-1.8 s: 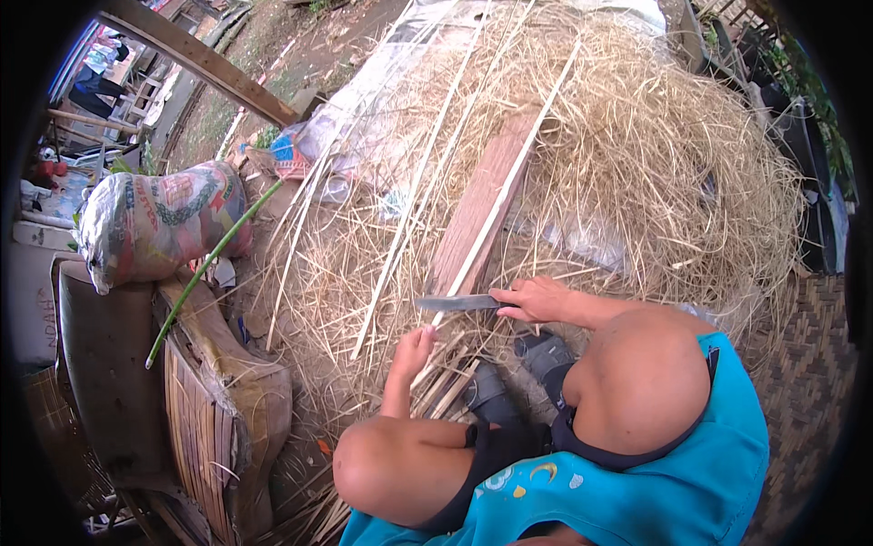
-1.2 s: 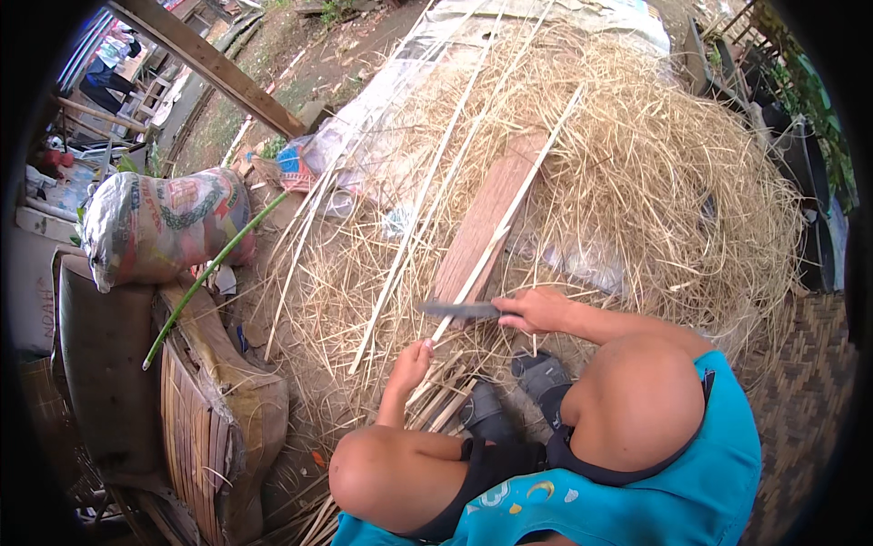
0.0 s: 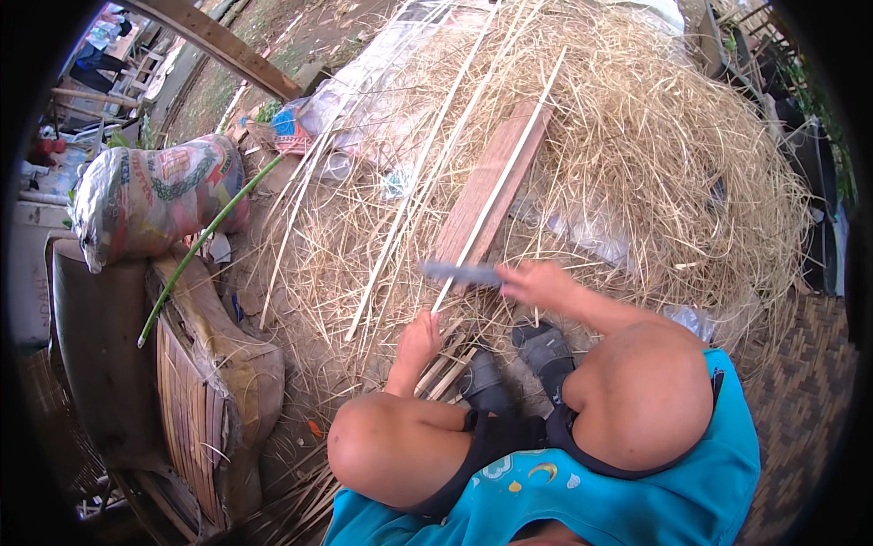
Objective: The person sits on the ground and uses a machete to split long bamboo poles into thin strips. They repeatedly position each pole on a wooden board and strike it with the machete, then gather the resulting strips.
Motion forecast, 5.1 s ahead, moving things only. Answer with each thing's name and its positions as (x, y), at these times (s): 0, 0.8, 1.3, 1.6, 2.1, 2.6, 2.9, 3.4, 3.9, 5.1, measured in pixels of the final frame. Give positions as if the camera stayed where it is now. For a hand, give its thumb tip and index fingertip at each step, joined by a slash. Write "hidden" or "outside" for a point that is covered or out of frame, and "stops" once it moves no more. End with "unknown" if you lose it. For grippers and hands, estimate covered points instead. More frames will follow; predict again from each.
machete with black handle: (472, 274) (524, 190) (502, 251) (630, 123) (545, 167) (492, 257) (560, 149) (581, 136) (525, 189) (538, 180)
long thin bamboo strip: (477, 229) (491, 217) (505, 220) (500, 215) (489, 233) (480, 228) (463, 257) (464, 256) (470, 262) (467, 263)
left hand: (437, 315)/(429, 323) (424, 332)/(424, 348) (459, 298)/(451, 309) (432, 335)/(425, 345) (412, 339)/(417, 357) (420, 323)/(422, 340) (401, 364)/(398, 381) (425, 338)/(423, 345) (427, 342)/(423, 356) (418, 339)/(419, 357)
right hand: (510, 273)/(509, 253) (549, 213)/(552, 197) (531, 277)/(526, 254) (627, 146)/(632, 142) (563, 190)/(567, 182) (542, 231)/(538, 214) (580, 176)/(583, 166) (595, 163)/(598, 158) (552, 208)/(555, 196) (556, 210)/(562, 196)

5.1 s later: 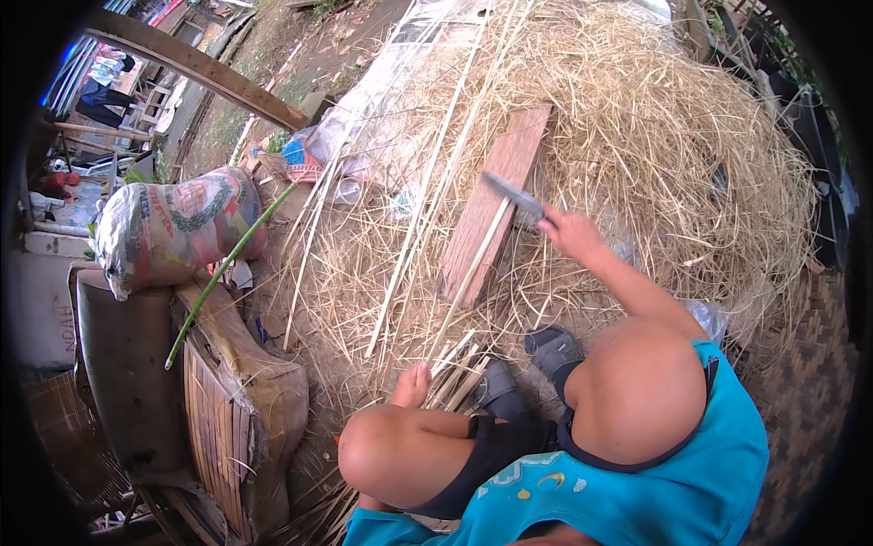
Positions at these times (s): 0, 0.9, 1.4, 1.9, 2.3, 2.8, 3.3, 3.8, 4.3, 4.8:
machete with black handle: (521, 199) (536, 225) (537, 222) (448, 295) (485, 219) (453, 359) (450, 329) (473, 243) (484, 230) (519, 218)
long thin bamboo strip: (427, 175) (440, 131) (333, 68) (502, 142) (510, 153) (515, 147) (511, 158) (513, 160) stops
left hand: (424, 362)/(426, 380) (403, 248)/(398, 249) (299, 174)/(289, 180) (489, 176)/(491, 185) (514, 162)/(508, 167) (521, 149)/(517, 155) (526, 153)/(521, 165) (527, 154)/(520, 164) (523, 149)/(514, 156) (465, 236)/(442, 247)
right hand: (541, 225)/(546, 211) (553, 257)/(557, 235) (551, 258)/(559, 232) (504, 339)/(498, 342) (513, 287)/(515, 285) (510, 352)/(508, 346) (501, 332)/(486, 309) (509, 300)/(506, 288) (508, 325)/(504, 311) (555, 251)/(551, 220)

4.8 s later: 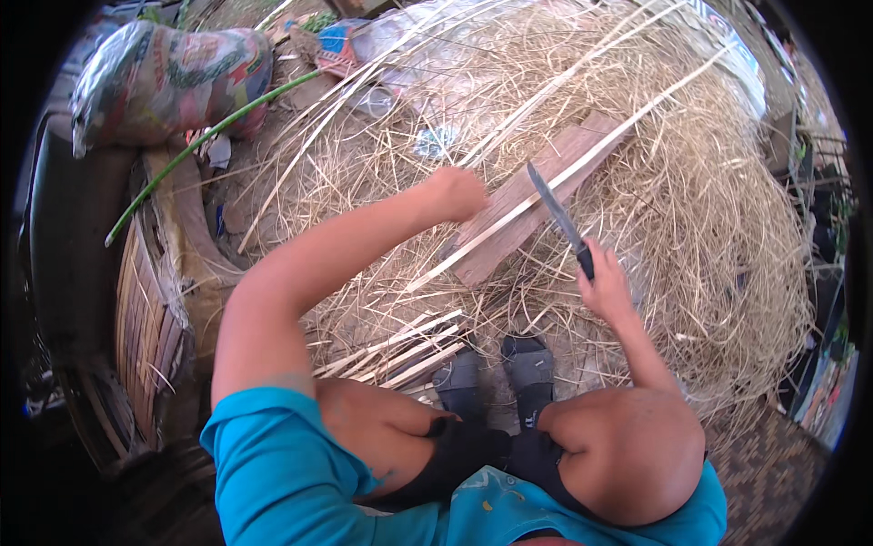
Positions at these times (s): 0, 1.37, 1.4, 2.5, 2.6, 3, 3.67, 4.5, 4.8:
machete with black handle: (561, 218) (501, 248) (547, 210) (492, 266) (616, 174) (578, 196) (529, 217) (583, 186) (537, 207)
long thin bamboo strip: (580, 162) (579, 164) (576, 171) (597, 171) (567, 182) (576, 184) (603, 164) (577, 171) (562, 184)
left hand: (496, 209)/(463, 206) (427, 287)/(420, 301) (420, 293)/(414, 306) (405, 307)/(398, 314) (379, 323)/(374, 331) (400, 316)/(386, 317) (408, 301)/(403, 308) (404, 309)/(397, 321) (380, 324)/(375, 332)
right hand: (581, 269)/(592, 238) (543, 266)/(546, 251) (539, 263)/(543, 251) (544, 262)/(547, 241) (632, 208)/(632, 206) (587, 241)/(590, 229) (551, 253)/(554, 235) (590, 219)/(592, 215) (552, 242)/(556, 226)

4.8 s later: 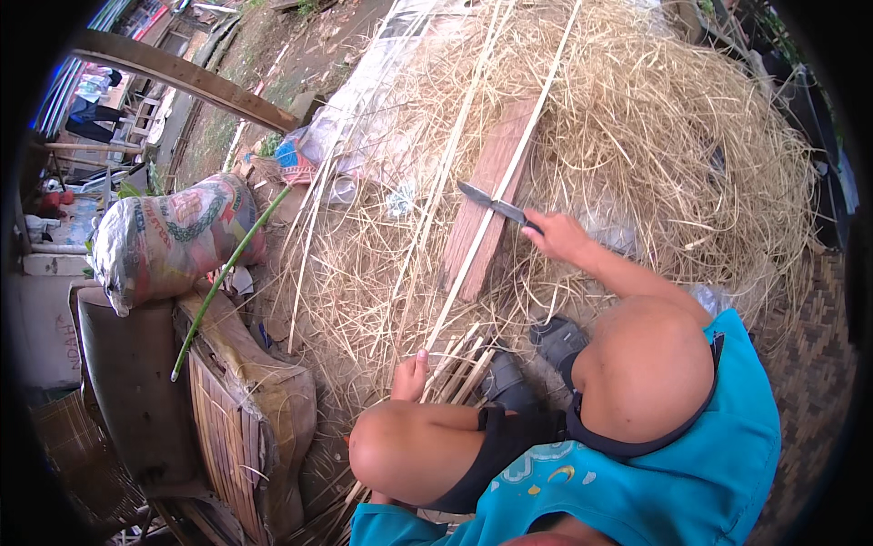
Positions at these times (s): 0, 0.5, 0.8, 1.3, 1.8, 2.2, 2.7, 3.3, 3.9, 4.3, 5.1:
machete with black handle: (501, 207) (492, 281) (514, 214) (499, 240) (502, 247) (541, 146) (481, 276) (505, 220) (556, 132) (554, 124) (497, 234)
long thin bamboo strip: (507, 177) (529, 153) (523, 163) (514, 151) (529, 156) (499, 183) (509, 189) (495, 210) (496, 224) (482, 236) (490, 220)
left hand: (423, 363)/(424, 372) (439, 335)/(441, 344) (452, 329)/(444, 336) (457, 311)/(458, 328) (464, 316)/(457, 323) (433, 348)/(431, 357) (448, 323)/(451, 338) (430, 344)/(431, 358) (408, 398)/(410, 409) (407, 396)/(406, 405) (446, 320)/(446, 334)
right hand: (526, 229)/(527, 214) (535, 255)/(529, 236) (540, 238)/(540, 226) (530, 262)/(525, 241) (533, 269)/(527, 245) (560, 175)/(562, 168) (524, 256)/(519, 238) (531, 241)/(528, 224) (564, 170)/(569, 160) (575, 145)/(580, 141) (529, 251)/(527, 234)

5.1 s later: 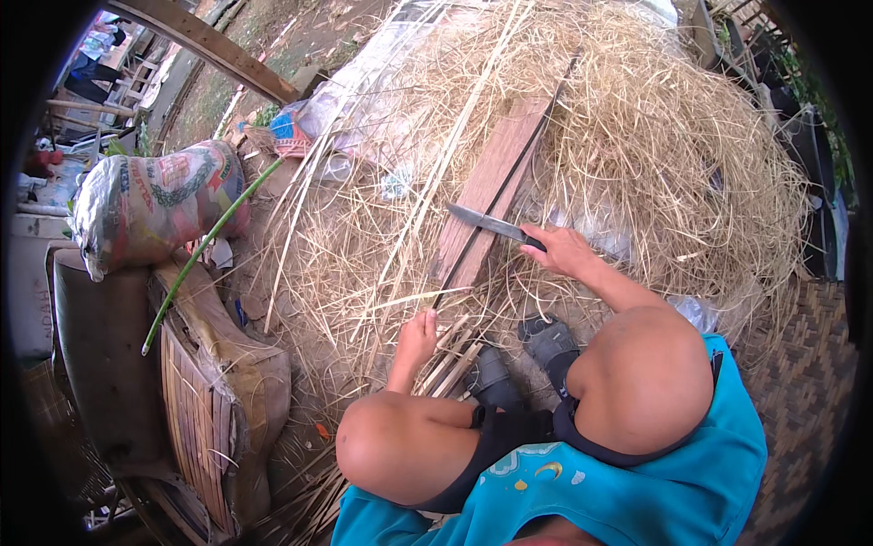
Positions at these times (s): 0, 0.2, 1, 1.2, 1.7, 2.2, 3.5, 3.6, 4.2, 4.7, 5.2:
machete with black handle: (496, 227) (480, 274) (486, 254) (570, 145) (522, 188) (525, 184) (572, 130) (541, 169) (485, 259) (553, 146) (544, 160)
long thin bamboo strip: (488, 212) (493, 215) (484, 224) (476, 247) (477, 247) (481, 234) (454, 257) (468, 253) (472, 244) (455, 268) (458, 255)
left hand: (435, 310)/(433, 323) (438, 315)/(436, 329) (435, 319)/(426, 326) (405, 372)/(399, 379) (403, 361)/(404, 376) (426, 319)/(428, 330) (403, 344)/(408, 358) (425, 329)/(424, 342) (447, 305)/(444, 320) (417, 349)/(415, 367) (425, 325)/(424, 336)
right hand: (527, 246)/(526, 229) (524, 266)/(520, 245) (522, 266)/(514, 244) (588, 172)/(592, 163) (549, 201)/(553, 188) (548, 196)/(551, 182) (584, 156)/(586, 154) (564, 194)/(564, 186) (528, 241)/(527, 225) (558, 179)/(562, 174) (556, 184)/(559, 172)

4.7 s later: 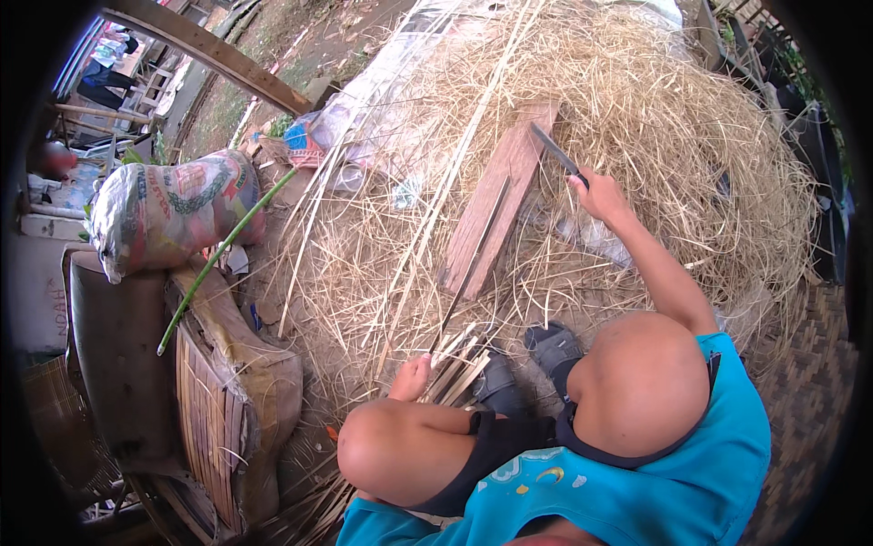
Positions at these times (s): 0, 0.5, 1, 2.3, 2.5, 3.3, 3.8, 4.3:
machete with black handle: (559, 156) (550, 170) (525, 218) (549, 254) stops
long thin bamboo strip: (465, 277) (467, 264) (485, 259) (358, 440) (343, 421) (362, 349) (368, 358) (359, 359)
left hand: (427, 356)/(425, 373) (435, 332)/(434, 344) (449, 318)/(450, 343) (396, 378)/(395, 367) (361, 356)/(365, 342) (415, 520)/(437, 528) (323, 455)/(331, 449) (309, 486)/(311, 483)
right hand: (564, 188)/(569, 184) (561, 193)/(565, 182) (547, 241)/(549, 228) (525, 234)/(514, 211) (431, 204)/(406, 185) (446, 49)/(446, 87) (487, 22)/(486, 61) (487, 40)/(483, 74)

